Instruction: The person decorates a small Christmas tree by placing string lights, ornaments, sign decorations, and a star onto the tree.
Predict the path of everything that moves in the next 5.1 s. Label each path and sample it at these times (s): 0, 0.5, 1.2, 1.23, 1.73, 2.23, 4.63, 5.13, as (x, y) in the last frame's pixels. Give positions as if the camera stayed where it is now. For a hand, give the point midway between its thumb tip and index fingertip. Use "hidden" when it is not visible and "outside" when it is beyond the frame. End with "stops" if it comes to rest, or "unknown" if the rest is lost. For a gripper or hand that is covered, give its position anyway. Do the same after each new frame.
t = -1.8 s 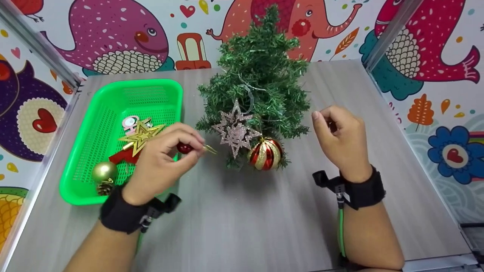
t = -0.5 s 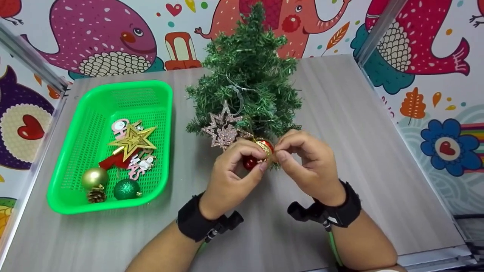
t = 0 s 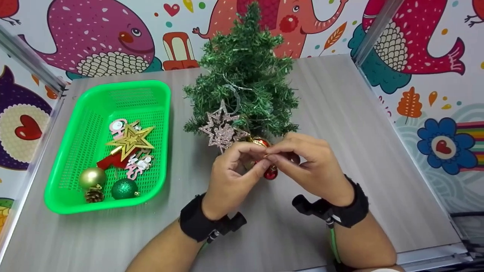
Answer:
small red ball ornament: (270, 172) (275, 142) (263, 122) (263, 122) (260, 130) (253, 131) stops
left hand: (267, 161) (264, 123) (253, 101) (254, 100) (252, 107) (249, 114) unknown
right hand: (268, 158) (274, 127) (273, 100) (273, 99) (270, 107) (274, 109) (256, 147) (256, 144)

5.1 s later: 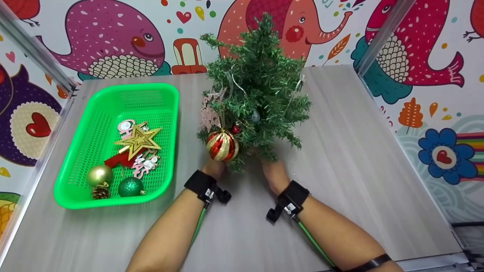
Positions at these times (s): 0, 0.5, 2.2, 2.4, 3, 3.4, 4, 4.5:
right hand: (260, 148) (260, 141) (263, 148) (263, 152) (265, 150) (265, 150) (267, 157) (265, 158)

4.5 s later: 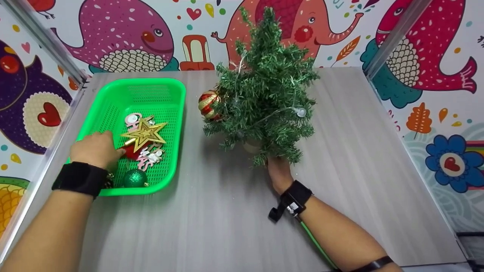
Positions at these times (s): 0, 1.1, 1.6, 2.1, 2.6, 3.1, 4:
gold ball ornament: hidden hidden (131, 122) (200, 125) (233, 148) (241, 159) (255, 176)
left hand: (119, 148) (113, 168) (137, 121) (212, 121) (246, 144) (253, 161) (270, 178)
right hand: (268, 156) (265, 152) (266, 154) (231, 184) (256, 162) (266, 152) (285, 155)

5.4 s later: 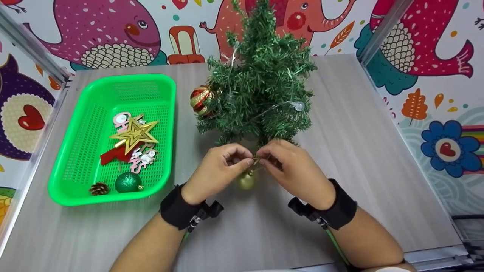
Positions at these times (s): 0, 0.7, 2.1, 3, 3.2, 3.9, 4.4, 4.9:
gold ball ornament: (247, 179) (259, 166) (257, 163) hidden hidden hidden hidden hidden
green glitter ball ornament: (128, 183) (128, 183) (128, 183) (128, 183) (128, 183) hidden hidden (160, 151)
left hand: (253, 165) (254, 154) (250, 155) (146, 141) (144, 157) (137, 189) (143, 184) (169, 155)
right hand: (259, 163) (265, 151) (267, 155) (248, 188) stops

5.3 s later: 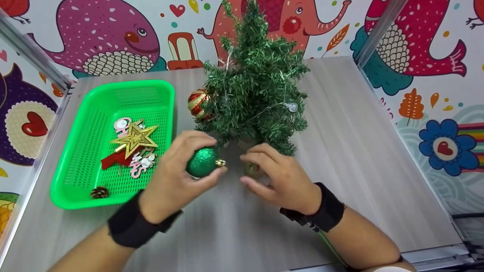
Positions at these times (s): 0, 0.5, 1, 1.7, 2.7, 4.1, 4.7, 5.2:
green glitter ball ornament: (202, 162) (232, 161) (231, 167) (237, 172) (230, 164) (233, 145) (236, 147) (241, 147)
left hand: (219, 160) (249, 159) (250, 168) (257, 174) (231, 148) (231, 124) (229, 133) (218, 130)
right hand: (241, 174) (251, 171) (258, 167) (256, 172) (239, 150) (244, 127) (241, 130) (242, 135)

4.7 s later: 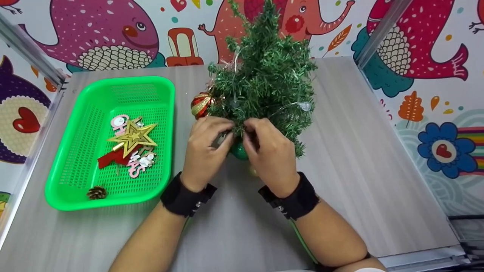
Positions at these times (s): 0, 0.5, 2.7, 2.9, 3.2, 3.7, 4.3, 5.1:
pine cone ornament: (97, 193) (97, 193) hidden hidden (123, 164) (190, 157) (247, 161) (266, 154)
left hand: (234, 134) (223, 130) unknown
right hand: (246, 131) (247, 137) (218, 182) (218, 182) (222, 181) (234, 173) (257, 155) (250, 160)

